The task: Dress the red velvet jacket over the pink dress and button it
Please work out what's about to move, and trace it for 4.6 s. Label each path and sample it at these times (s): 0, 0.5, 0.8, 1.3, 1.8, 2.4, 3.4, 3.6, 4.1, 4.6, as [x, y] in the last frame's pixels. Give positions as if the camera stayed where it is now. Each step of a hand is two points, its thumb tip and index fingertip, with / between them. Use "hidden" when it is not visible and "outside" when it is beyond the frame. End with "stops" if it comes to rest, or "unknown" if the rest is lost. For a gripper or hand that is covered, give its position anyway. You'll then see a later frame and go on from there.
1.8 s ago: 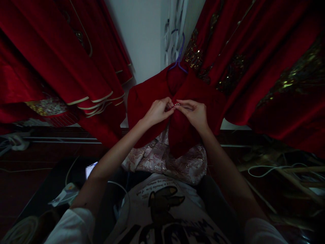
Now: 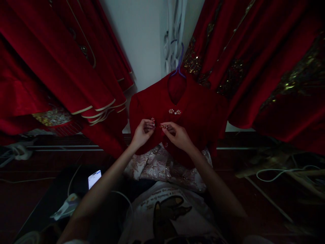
left hand: [154, 129]/[151, 123] [155, 127]/[154, 123] [156, 126]/[155, 123] [155, 126]/[156, 123] [151, 145]/[148, 133] [167, 154]/[169, 151] [164, 148]/[160, 146] [162, 146]/[160, 145] stops
right hand: [164, 131]/[160, 126] [159, 126]/[158, 123] [158, 124]/[156, 123] [159, 124]/[156, 122] [159, 147]/[161, 138] [185, 129]/[187, 125] [172, 145]/[164, 143] [172, 146]/[164, 141] stops

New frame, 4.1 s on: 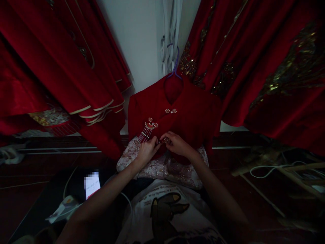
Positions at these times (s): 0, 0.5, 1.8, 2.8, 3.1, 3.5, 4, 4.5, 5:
left hand: [159, 144]/[157, 143] [158, 144]/[158, 142] [159, 142]/[157, 139] [153, 137]/[153, 132] [151, 133]/[151, 133] [157, 145]/[157, 143] [158, 142]/[157, 142] [153, 123]/[154, 122] [166, 117]/[165, 118]
right hand: [168, 144]/[161, 141] [167, 145]/[160, 141] [162, 140]/[158, 135] [168, 135]/[164, 132] [177, 132]/[175, 129] [162, 144]/[162, 141] [160, 144]/[162, 142] [165, 149]/[166, 145] [172, 153]/[173, 150]

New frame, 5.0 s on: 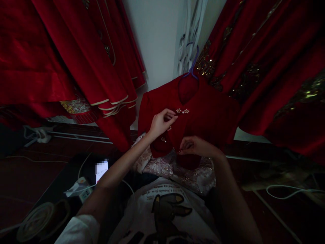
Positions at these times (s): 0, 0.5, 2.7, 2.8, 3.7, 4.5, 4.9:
red velvet jacket: [187, 122] [189, 123] [140, 128] [140, 132] [140, 126] stops
pink brocade dress: [170, 167] [170, 167] [174, 145] [175, 146] [175, 146] [179, 156] [178, 152]
left hand: [178, 117]/[176, 118] [184, 112]/[183, 108] unknown
right hand: [180, 153]/[181, 151] [187, 145]/[183, 143] [237, 91]/[228, 105] [232, 97]/[227, 103] [236, 108]/[235, 107] [228, 124]/[225, 124] [248, 123]/[246, 122]

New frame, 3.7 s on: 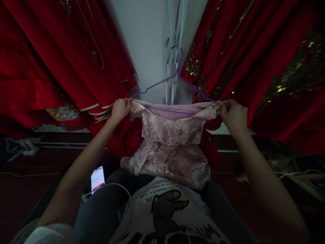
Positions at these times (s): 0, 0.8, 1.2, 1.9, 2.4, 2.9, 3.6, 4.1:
pink brocade dress: [169, 145] [172, 155] [172, 150] [174, 146] [170, 145] stops
left hand: [132, 98]/[131, 104] [168, 115]/[165, 116] [165, 115]/[162, 117] [179, 118]/[176, 120] [136, 102]/[137, 106] [133, 101]/[135, 106] [151, 93]/[151, 94] unknown
right hand: [222, 104]/[221, 104] [215, 119]/[213, 120] [233, 118]/[232, 117] [214, 87]/[211, 86] [210, 89]/[209, 88] [210, 89]/[209, 88] [205, 95]/[203, 95] [212, 96]/[209, 95]

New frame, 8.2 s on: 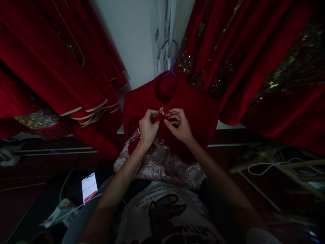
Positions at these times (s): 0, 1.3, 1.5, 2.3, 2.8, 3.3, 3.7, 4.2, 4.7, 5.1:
red velvet jacket: [175, 104] [174, 129] [175, 128] [176, 112] [174, 118] stops
left hand: [160, 118]/[159, 113] [166, 118]/[166, 117] [167, 118]/[167, 118] [163, 114]/[162, 115] [159, 118]/[164, 118] [146, 124]/[142, 122] [147, 122]/[144, 120] [145, 120]/[146, 118] [147, 122]/[148, 119] [143, 123]/[148, 120]
right hand: [166, 120]/[171, 112] [168, 116]/[169, 109] [169, 117]/[169, 110] [167, 134]/[167, 116] [178, 127]/[177, 121] [157, 131]/[150, 125] [153, 123]/[149, 119] [151, 120]/[150, 118] [151, 120]/[149, 118] [152, 122]/[149, 120]

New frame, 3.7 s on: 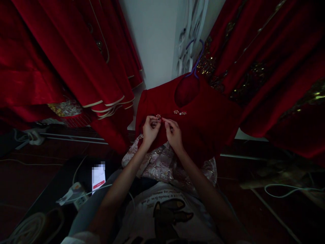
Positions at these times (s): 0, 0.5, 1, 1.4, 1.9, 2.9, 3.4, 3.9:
left hand: [160, 122]/[157, 119] [159, 119]/[160, 118] [161, 122]/[162, 119] [156, 122]/[161, 120] [157, 141]/[153, 133] [169, 156]/[172, 150] [161, 145]/[161, 143] [162, 142]/[163, 140]
right hand: [167, 124]/[163, 119] [165, 121]/[164, 118] [165, 121]/[163, 118] [166, 123]/[163, 121] [168, 147]/[171, 137] [182, 142]/[184, 138] [170, 146]/[166, 144] [169, 144]/[164, 140]

